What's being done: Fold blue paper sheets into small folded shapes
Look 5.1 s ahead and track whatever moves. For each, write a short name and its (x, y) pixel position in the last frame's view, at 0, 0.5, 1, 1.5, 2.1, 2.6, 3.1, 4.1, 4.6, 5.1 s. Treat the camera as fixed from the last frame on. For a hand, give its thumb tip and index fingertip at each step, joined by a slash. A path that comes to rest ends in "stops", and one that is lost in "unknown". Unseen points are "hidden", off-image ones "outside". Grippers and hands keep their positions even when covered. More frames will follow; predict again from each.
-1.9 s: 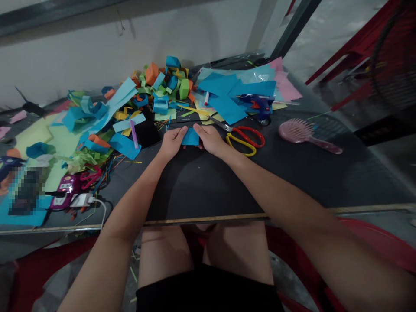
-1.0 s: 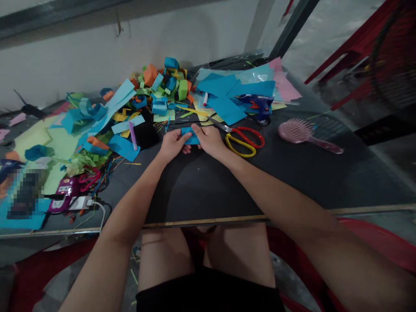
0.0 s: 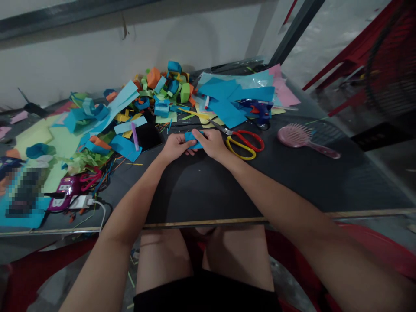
folded blue paper: (193, 140) (194, 141) (194, 140) (193, 139) (187, 130) stops
left hand: (200, 140)/(195, 147) (202, 141)/(195, 148) (200, 139)/(194, 146) (200, 139)/(194, 146) (190, 129)/(189, 136) (191, 128)/(189, 138) (194, 131)/(190, 141) (192, 129)/(188, 139) (194, 131)/(189, 142) (192, 129)/(189, 135)
right hand: (192, 129)/(203, 145) (192, 130)/(202, 144) (194, 132)/(200, 140) (191, 130)/(198, 138) (189, 129)/(199, 141) (188, 136)/(194, 145) (189, 135)/(199, 148) (187, 136)/(199, 148) (189, 134)/(200, 150) (188, 133)/(197, 146)

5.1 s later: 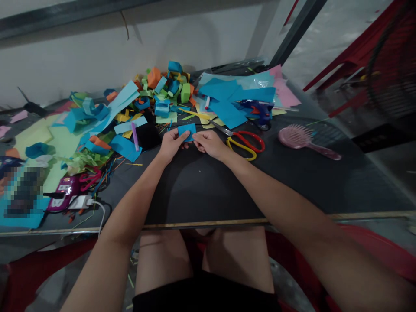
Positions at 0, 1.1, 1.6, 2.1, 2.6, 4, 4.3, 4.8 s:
folded blue paper: (187, 132) (189, 142) (187, 138) (191, 137) (188, 133) (191, 137) (188, 137) (188, 131)
left hand: (193, 129)/(190, 135) (191, 131)/(188, 134) (183, 130)/(183, 134) (183, 135)/(182, 135) (183, 129)/(183, 127) (185, 131)/(188, 133) (183, 132)/(185, 133) (190, 140)/(186, 123)
right hand: (189, 133)/(198, 147) (193, 146)/(202, 153) (190, 133)/(193, 137) (190, 132)/(195, 137) (189, 135)/(194, 140) (192, 136)/(196, 142) (191, 135)/(194, 142) (192, 125)/(194, 135)

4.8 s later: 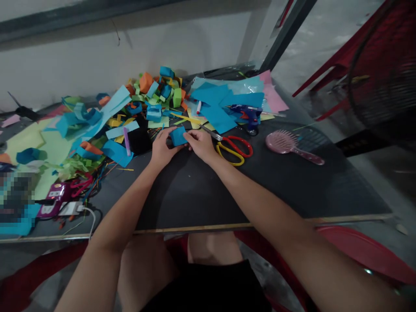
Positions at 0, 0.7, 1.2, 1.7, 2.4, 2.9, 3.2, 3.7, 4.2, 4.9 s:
folded blue paper: (179, 136) (183, 142) (185, 144) (181, 143) (181, 139) (177, 138) (177, 141) (180, 143) (175, 141) (176, 139)
left hand: (181, 145)/(177, 128) (184, 153)/(181, 135) (184, 155)/(182, 136) (184, 155)/(180, 137) (185, 154)/(179, 134) (178, 142)/(172, 132) (171, 144)/(165, 123) (185, 155)/(182, 135) (164, 133)/(166, 139) (159, 133)/(160, 135)
right hand: (182, 131)/(184, 140) (182, 132)/(188, 145) (184, 127)/(192, 144) (189, 134)/(189, 147) (187, 137)/(188, 146) (185, 141)/(185, 144) (189, 141)/(188, 144) (187, 140)/(190, 145) (188, 133)/(190, 139) (175, 144)/(178, 139)

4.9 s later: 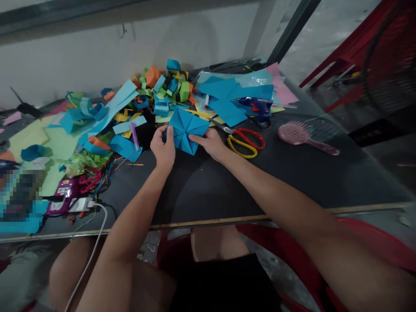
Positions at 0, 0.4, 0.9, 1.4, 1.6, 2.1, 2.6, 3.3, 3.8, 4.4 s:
folded blue paper: (187, 132) (187, 129) (191, 126) (190, 127) (191, 127) (189, 127) (187, 128) (182, 125) (181, 123) (186, 125)
left hand: (170, 125)/(170, 128) (173, 124)/(172, 132) (182, 127)/(179, 133) (187, 131)/(175, 116) (185, 130)/(180, 122) (185, 134)/(175, 123) (169, 124)/(169, 134) (153, 123)/(161, 115) (164, 121)/(169, 126) (174, 124)/(181, 124)
right hand: (188, 136)/(188, 132) (190, 131)/(190, 132) (196, 127)/(194, 131) (195, 127)/(195, 133) (196, 127)/(194, 132) (195, 128)/(198, 138) (195, 128)/(195, 134) (197, 125)/(197, 134) (194, 127)/(203, 113) (195, 125)/(203, 140)

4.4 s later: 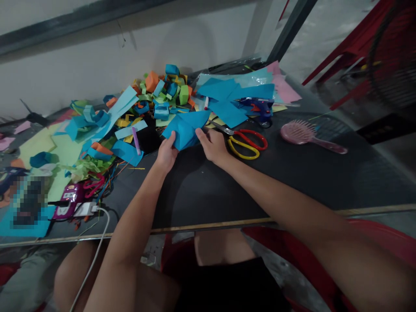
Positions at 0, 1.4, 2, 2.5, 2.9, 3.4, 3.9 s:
folded blue paper: (186, 128) (183, 127) (186, 140) (188, 140) stops
left hand: (173, 128)/(181, 128) (160, 127)/(162, 134) (179, 152)/(189, 150) (182, 151)/(186, 147) (185, 149)/(186, 150) (184, 148)/(182, 149) (179, 144)/(177, 149)
right hand: (195, 129)/(203, 143) (206, 119)/(204, 133) (197, 140)/(190, 145) (197, 154)/(193, 148) (197, 144)/(194, 146) (198, 145)/(204, 145) (198, 143)/(205, 143)

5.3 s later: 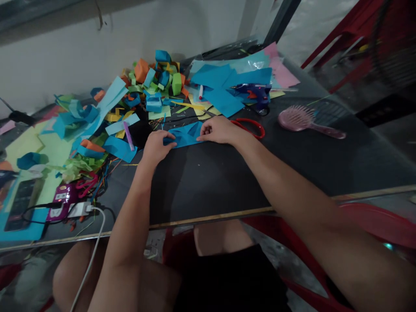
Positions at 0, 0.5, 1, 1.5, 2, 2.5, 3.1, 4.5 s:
left hand: (175, 143)/(175, 140) (182, 148)/(185, 144) (189, 154)/(186, 141) (190, 153)/(185, 141) (193, 152)/(170, 144) (197, 152)/(192, 139) (198, 155)/(197, 141) (196, 149)/(188, 141)
right hand: (196, 140)/(200, 139) (195, 138)/(199, 137) (197, 136)/(200, 138) (196, 137)/(200, 139) (196, 136)/(199, 138) (196, 136)/(197, 136) (194, 134)/(192, 134) (196, 126)/(196, 112)

